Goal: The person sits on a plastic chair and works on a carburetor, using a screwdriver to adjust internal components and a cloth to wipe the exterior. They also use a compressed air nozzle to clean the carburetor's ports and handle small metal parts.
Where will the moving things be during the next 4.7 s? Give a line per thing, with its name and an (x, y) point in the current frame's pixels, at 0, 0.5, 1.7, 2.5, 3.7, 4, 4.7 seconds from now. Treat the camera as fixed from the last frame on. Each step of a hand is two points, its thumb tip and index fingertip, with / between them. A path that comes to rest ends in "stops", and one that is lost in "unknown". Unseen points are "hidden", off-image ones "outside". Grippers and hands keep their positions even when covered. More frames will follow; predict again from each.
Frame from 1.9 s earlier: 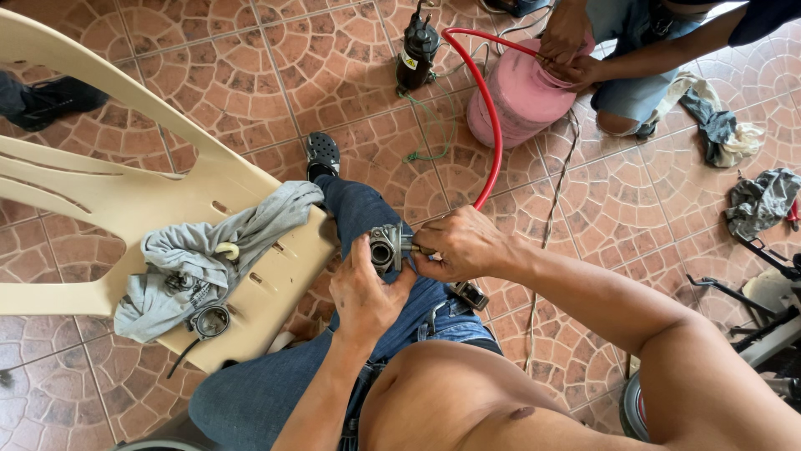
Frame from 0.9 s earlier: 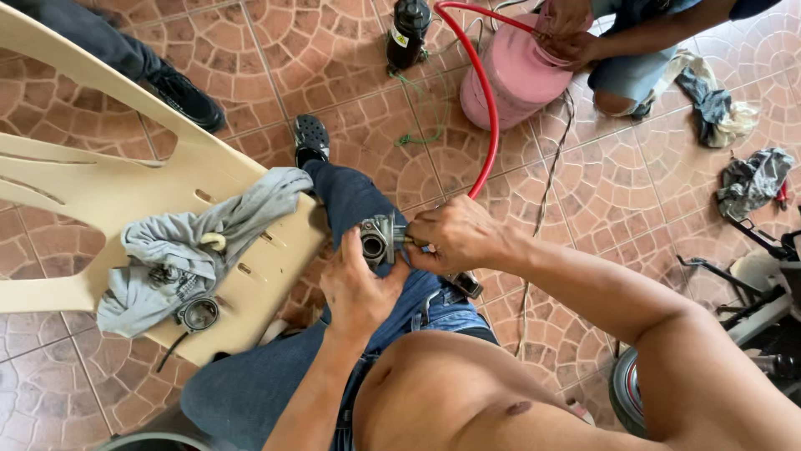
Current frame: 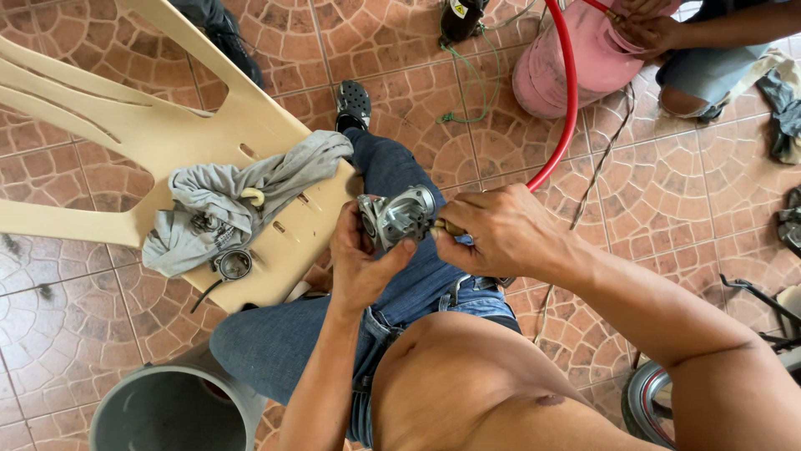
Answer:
metal carburetor body: (398, 217) (396, 215) (403, 223) (398, 234) (357, 245) (368, 245) (387, 240)
red air hose with brass nozzle: (572, 90) (574, 91) (561, 98) (542, 104) (536, 110) (531, 111) (530, 102)
left hand: (410, 243)/(385, 206) (421, 236)/(391, 208) (424, 242)/(392, 211) (423, 252)/(387, 224) (322, 249)/(362, 221) (333, 247)/(376, 219) (367, 238)/(386, 222)
right hand: (443, 238)/(449, 226) (434, 231)/(447, 219) (441, 236)/(446, 222) (436, 245)/(441, 231) (435, 273)/(435, 244) (419, 271)/(404, 243) (416, 253)/(414, 233)

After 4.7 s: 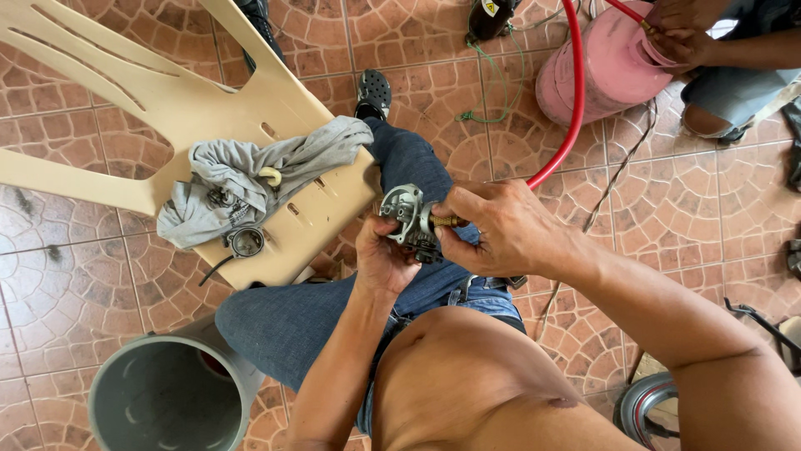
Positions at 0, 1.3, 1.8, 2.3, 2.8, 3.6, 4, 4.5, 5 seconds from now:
metal carburetor body: (409, 222) (411, 216) (397, 214) (401, 214) (401, 211) (354, 261) (366, 288) (366, 312) (373, 324)
red air hose with brass nozzle: (578, 88) (561, 88) (580, 97) (582, 105) (581, 103) (592, 105) (579, 112) (572, 118) (565, 118)
left hand: (389, 219)/(410, 204) (397, 212)/(403, 219) (383, 216)/(394, 204) (387, 215)/(396, 211) (381, 211)/(394, 208) (357, 247)/(396, 267) (360, 260)/(411, 312) (356, 271)/(407, 345) (365, 285)/(421, 350)
right hand: (444, 234)/(445, 214) (443, 225)/(446, 206) (428, 216)/(442, 201) (435, 213)/(446, 199) (439, 223)/(445, 199) (479, 257)/(489, 232) (470, 279)/(490, 256) (469, 289)/(488, 267) (471, 283)/(489, 258)

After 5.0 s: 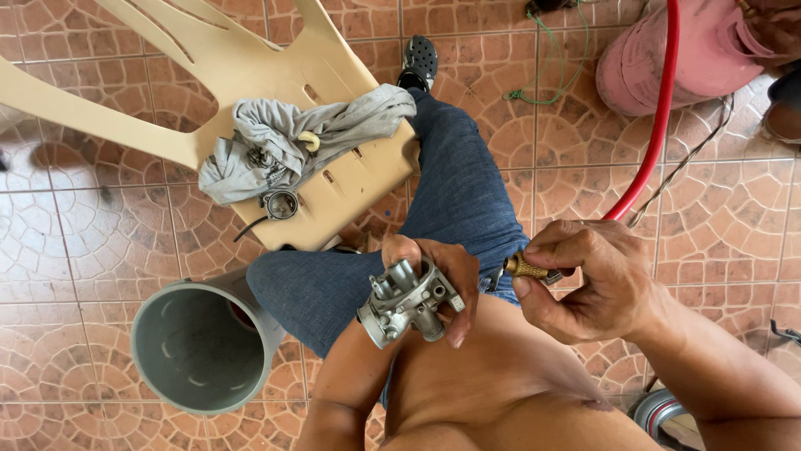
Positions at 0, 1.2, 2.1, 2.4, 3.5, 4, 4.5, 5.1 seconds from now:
metal carburetor body: (408, 302) (412, 228) (664, 84) outside hidden hidden hidden (561, 158)
red air hose with brass nozzle: (665, 103) (671, 98) outside outside outside outside outside outside
left hand: (405, 261)/(454, 335) (380, 216)/(414, 189) (633, 105)/(628, 22) outside unknown
right hand: (517, 275)/(543, 251) (534, 260)/(561, 245) (670, 239)/(776, 145) outside outside outside outside (734, 244)/(798, 224)

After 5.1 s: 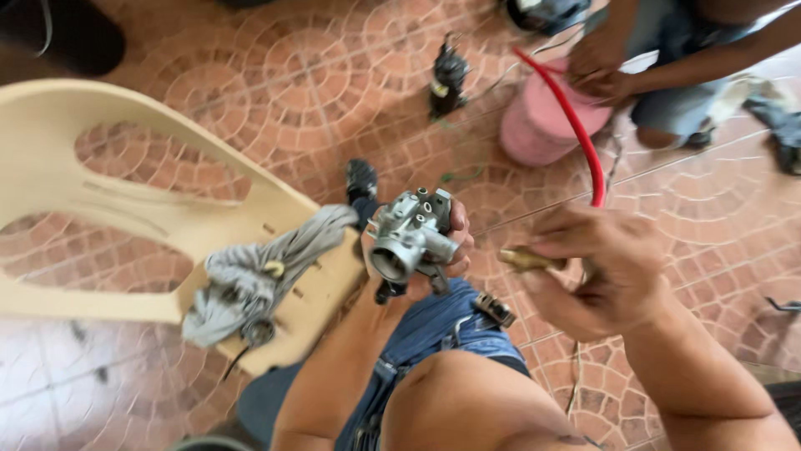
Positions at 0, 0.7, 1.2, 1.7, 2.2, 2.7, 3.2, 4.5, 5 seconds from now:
metal carburetor body: (411, 236) (379, 253) (382, 254) (386, 252) (371, 256) (362, 256) (389, 261) (399, 252) (397, 244)
red air hose with brass nozzle: (579, 132) (545, 145) (547, 153) (551, 152) (553, 152) (564, 157) (569, 150) (459, 156) (484, 142)
left hand: (393, 216)/(452, 221) (387, 249)/(432, 251) (391, 241)/(436, 248) (387, 246)/(436, 254) (392, 254)/(423, 258) (386, 249)/(415, 250) (352, 234)/(378, 219) (430, 271)/(374, 251) (423, 249)/(376, 233)
right hand: (532, 262)/(547, 239) (456, 284)/(465, 261) (454, 300)/(471, 286) (451, 297)/(462, 276) (453, 293)/(463, 274) (456, 295)/(463, 276) (466, 276)/(480, 261) (470, 269)/(483, 251) (450, 253)/(455, 243)

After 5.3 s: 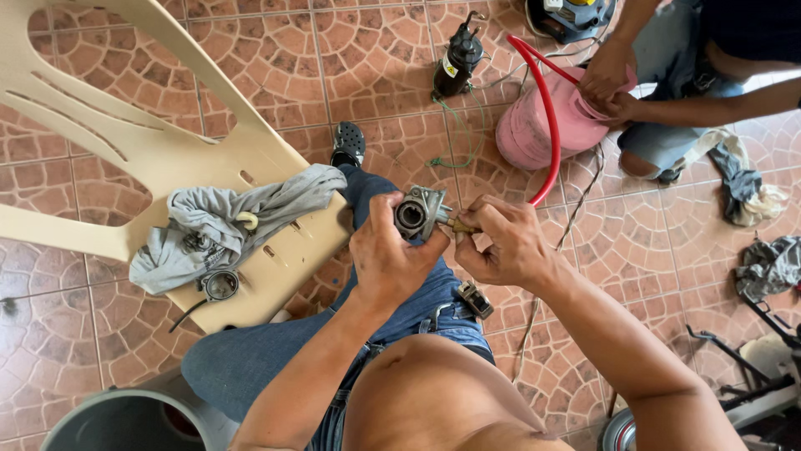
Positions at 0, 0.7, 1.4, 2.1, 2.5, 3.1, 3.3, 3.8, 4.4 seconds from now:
metal carburetor body: (419, 214) (416, 214) (391, 215) (296, 254) (343, 286) (317, 290) (323, 295) (331, 289) (286, 237)
red air hose with brass nozzle: (552, 121) (551, 121) (554, 119) (554, 141) (492, 114) (438, 92) (425, 87) (405, 111) (432, 109)
left hand: (442, 222)/(402, 196) (437, 223)/(398, 198) (373, 217)/(372, 204) (295, 244)/(327, 242) (329, 285)/(346, 289) (307, 294)/(313, 302) (311, 301)/(318, 307) (320, 296)/(321, 301) (277, 246)/(266, 242)
right hand: (465, 234)/(472, 223) (462, 236)/(471, 228) (442, 251)/(452, 227) (423, 217)/(418, 199) (416, 141)/(409, 130) (404, 130)/(402, 127) (400, 127)/(401, 125) (388, 173)/(390, 171) (315, 180)/(304, 169)

